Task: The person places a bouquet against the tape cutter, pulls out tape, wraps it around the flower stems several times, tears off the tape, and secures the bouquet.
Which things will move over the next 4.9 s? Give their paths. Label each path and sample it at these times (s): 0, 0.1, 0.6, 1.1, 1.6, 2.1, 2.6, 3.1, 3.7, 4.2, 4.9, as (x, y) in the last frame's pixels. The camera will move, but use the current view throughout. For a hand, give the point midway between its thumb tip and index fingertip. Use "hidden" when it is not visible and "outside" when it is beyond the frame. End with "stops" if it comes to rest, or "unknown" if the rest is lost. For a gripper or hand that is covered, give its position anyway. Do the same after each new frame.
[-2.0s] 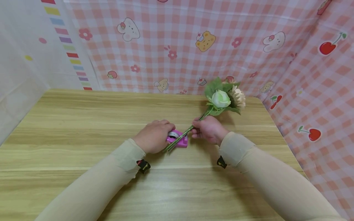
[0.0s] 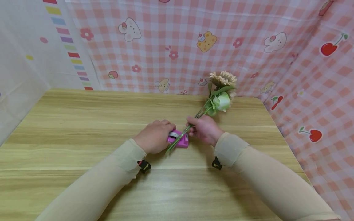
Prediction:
bouquet of artificial flowers: (213, 101) (213, 101) (215, 100) (216, 100) (219, 102) (221, 103) (221, 104) (221, 105) (223, 105) stops
right hand: (186, 120) (186, 121) (188, 124) (188, 125) (189, 123) (191, 122) (191, 122) (190, 122) (192, 122) stops

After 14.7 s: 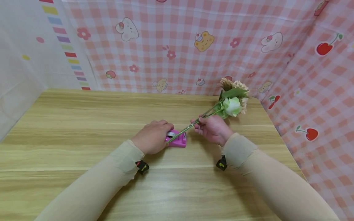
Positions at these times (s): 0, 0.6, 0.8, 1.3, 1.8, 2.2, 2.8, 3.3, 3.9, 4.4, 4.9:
right hand: (197, 117) (192, 118) (195, 118) (197, 118) (193, 119) (193, 122) (195, 119) (197, 119) (202, 119) (205, 120) (206, 120)

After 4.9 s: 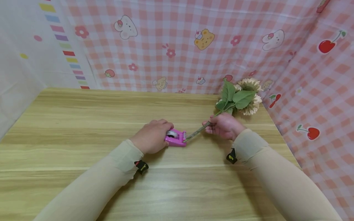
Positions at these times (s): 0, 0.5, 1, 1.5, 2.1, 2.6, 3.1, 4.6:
right hand: (206, 119) (206, 120) (205, 122) (204, 124) (202, 118) (187, 134) stops

